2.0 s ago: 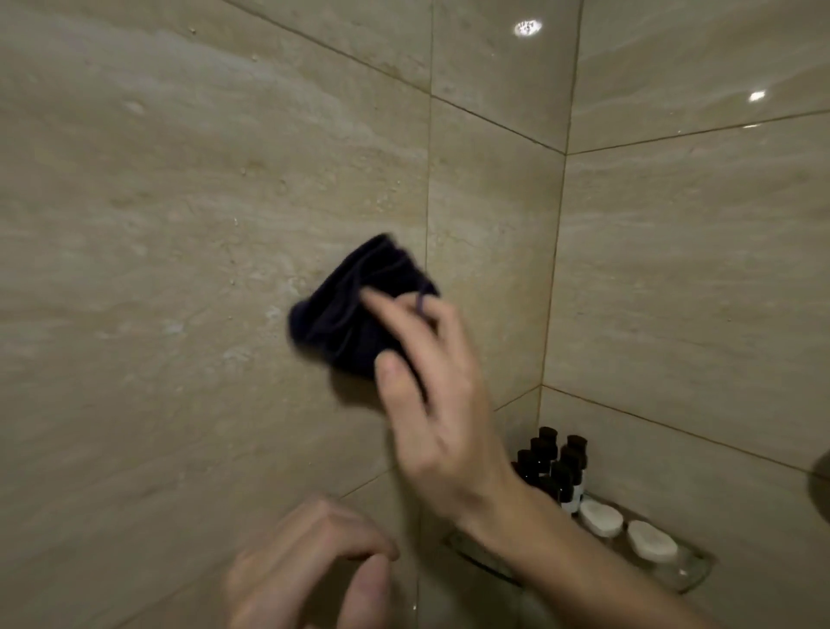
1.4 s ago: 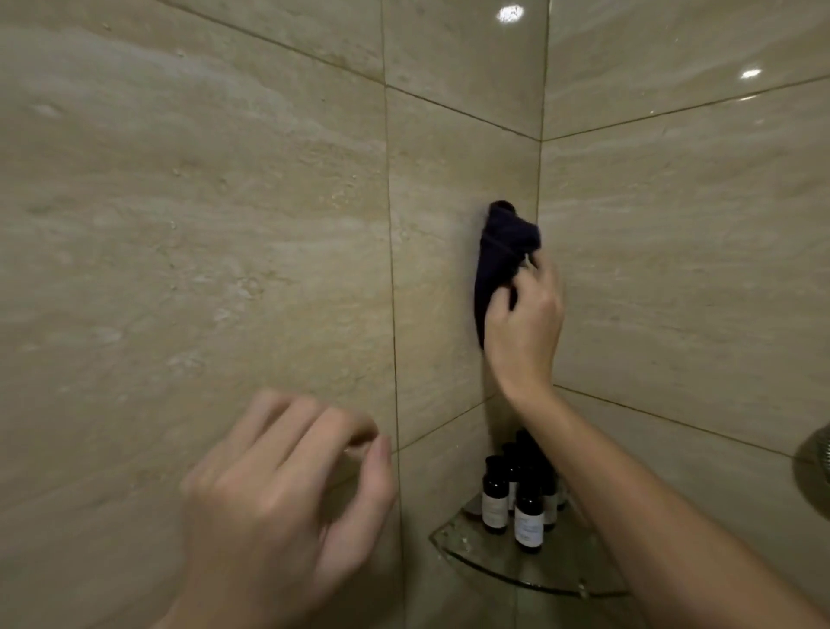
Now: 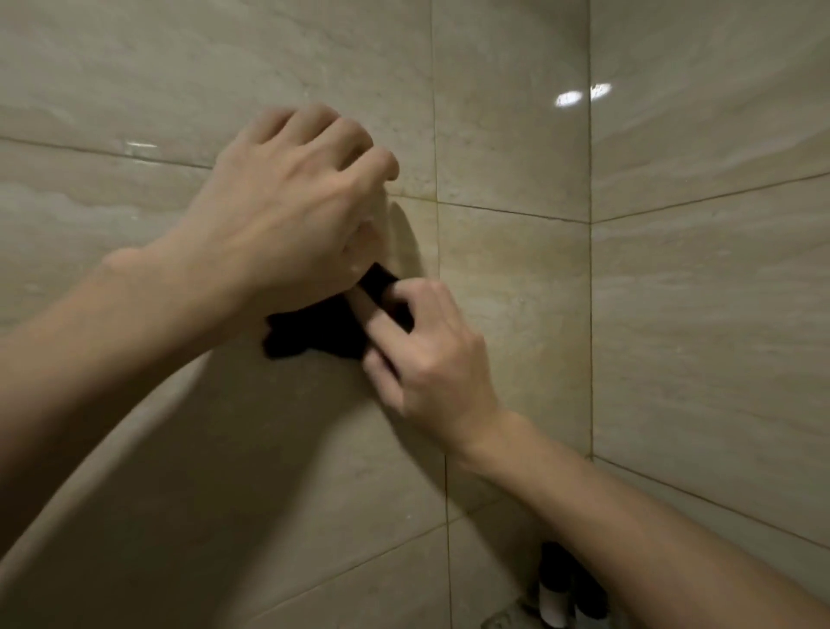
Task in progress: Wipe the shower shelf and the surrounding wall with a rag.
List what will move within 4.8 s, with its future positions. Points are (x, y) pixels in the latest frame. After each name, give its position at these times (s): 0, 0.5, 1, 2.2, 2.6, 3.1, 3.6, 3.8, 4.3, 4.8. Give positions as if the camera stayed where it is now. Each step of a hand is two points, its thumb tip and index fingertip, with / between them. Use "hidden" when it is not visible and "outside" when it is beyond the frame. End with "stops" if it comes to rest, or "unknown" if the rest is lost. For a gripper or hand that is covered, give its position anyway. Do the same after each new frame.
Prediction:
dark purple rag: (331, 324) (489, 144) (548, 254) (566, 466) (553, 463) (525, 455) (401, 557) (407, 579) (464, 550) outside
left hand: (371, 217)/(369, 163) (368, 199)/(357, 154) (494, 254)/(475, 214) (540, 319)/(534, 321) (548, 309)/(550, 312) (544, 295)/(555, 302) (523, 368)/(522, 370) (523, 375)/(522, 373) (542, 422)/(533, 418) (467, 587)/(472, 554)
right hand: (375, 337)/(373, 314) (493, 173)/(497, 134) (577, 261)/(560, 231) (560, 456)/(555, 438) (554, 458)/(546, 451) (521, 447)/(522, 430) (405, 597)/(412, 558) (406, 623)/(410, 580) (455, 588)/(465, 558) outside/(497, 599)

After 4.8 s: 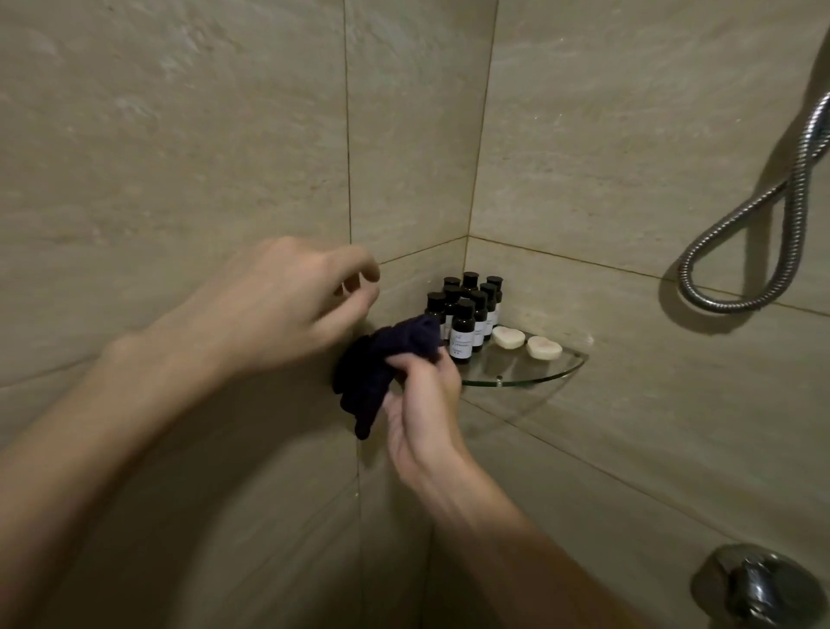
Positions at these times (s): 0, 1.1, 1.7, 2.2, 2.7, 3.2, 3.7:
dark purple rag: (380, 363) (443, 261) (419, 298) (397, 330) (468, 420) (497, 378) (511, 372)
left hand: (387, 284)/(384, 277) (438, 262)/(449, 265) unknown
right hand: (386, 361)/(396, 328) (438, 462)/(408, 451) (465, 467)/(440, 450) (459, 470)/(429, 457) (455, 403)/(431, 406) (538, 379)/(500, 368) (563, 356)/(513, 354)

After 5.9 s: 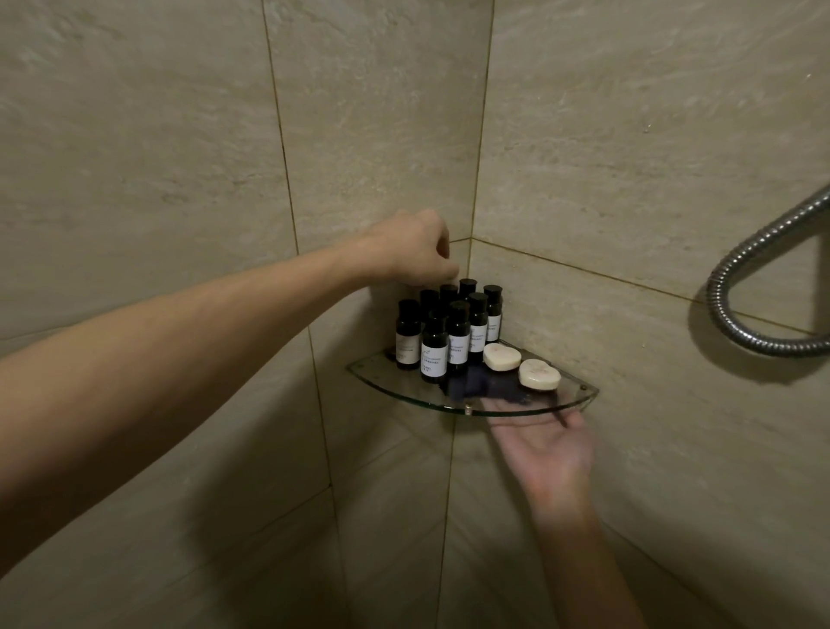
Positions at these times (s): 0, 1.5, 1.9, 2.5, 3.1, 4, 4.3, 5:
dark purple rag: (490, 388) hidden (458, 456) (315, 542) (418, 521) outside (331, 624) (436, 546)
left hand: (458, 263)/(449, 259) (329, 345)/(333, 333) (299, 422)/(293, 417) (310, 436)/(298, 431) (325, 438)/(307, 437) outside outside (438, 540)/(446, 534)

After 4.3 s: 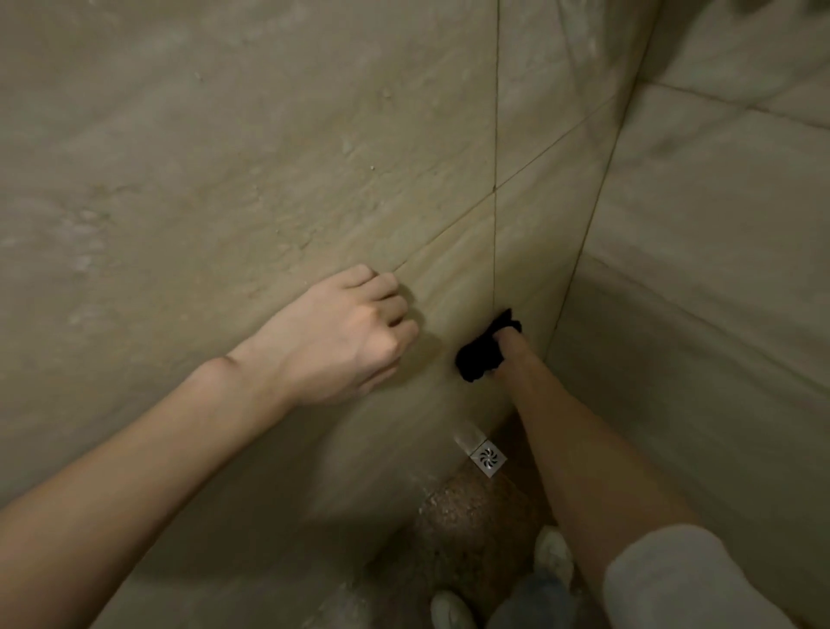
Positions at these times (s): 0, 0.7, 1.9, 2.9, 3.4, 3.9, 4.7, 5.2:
dark purple rag: (484, 348) (766, 167) hidden outside outside outside outside outside
left hand: (402, 351)/(382, 343) outside/(778, 151) outside outside outside outside outside outside
right hand: (494, 336)/(495, 336) (804, 154)/(758, 146) unknown

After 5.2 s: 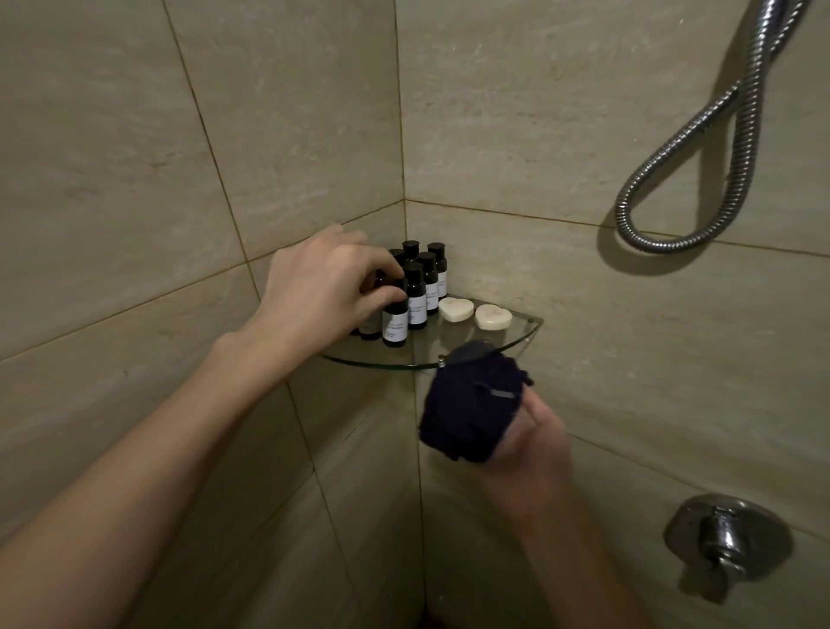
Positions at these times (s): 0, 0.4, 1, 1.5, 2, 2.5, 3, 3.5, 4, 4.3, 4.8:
dark purple rag: (472, 402) (485, 352) (396, 349) (477, 349) (514, 360) (701, 441) (768, 407) outside (722, 519) (804, 562) (673, 575)
left hand: (411, 282)/(404, 264) (413, 283)/(412, 255) (407, 274)/(409, 258) (393, 280)/(392, 272) (396, 285)/(395, 274) (510, 291)/(496, 299) (632, 445)/(623, 441) (622, 507)/(617, 507) (604, 526)/(606, 531) (581, 519)/(584, 526) (536, 543)/(541, 546)
right hand: (498, 383)/(483, 360) (528, 341)/(496, 313) (438, 318)/(406, 300) (527, 338)/(484, 317) (573, 344)/(524, 322) (767, 420)/(738, 394) (748, 440)/(729, 394) outside (758, 546)/(710, 521) outside/(802, 547) (672, 571)/(667, 558)

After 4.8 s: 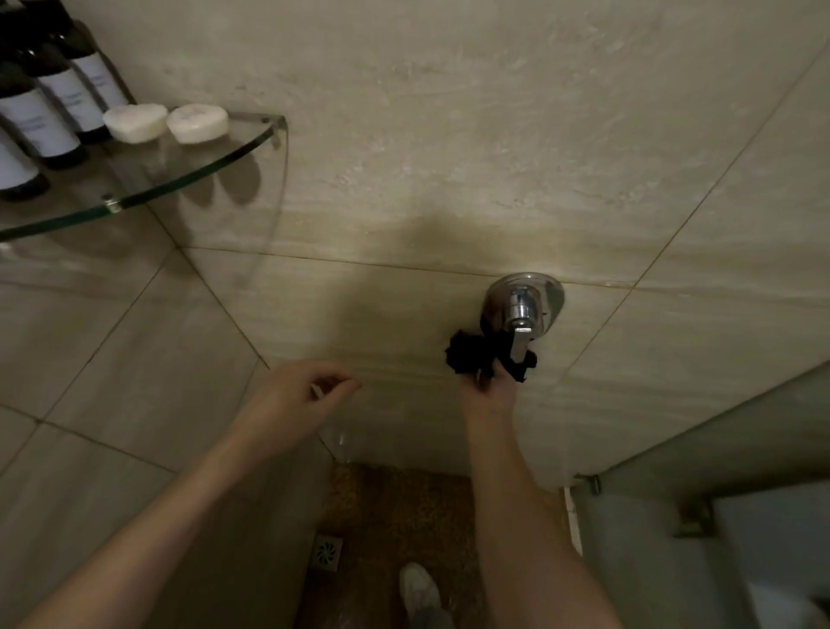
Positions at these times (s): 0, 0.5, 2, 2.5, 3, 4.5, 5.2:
dark purple rag: (489, 355) (473, 300) hidden outside hidden outside hidden
right hand: (487, 353)/(484, 344) (473, 294)/(500, 287) unknown

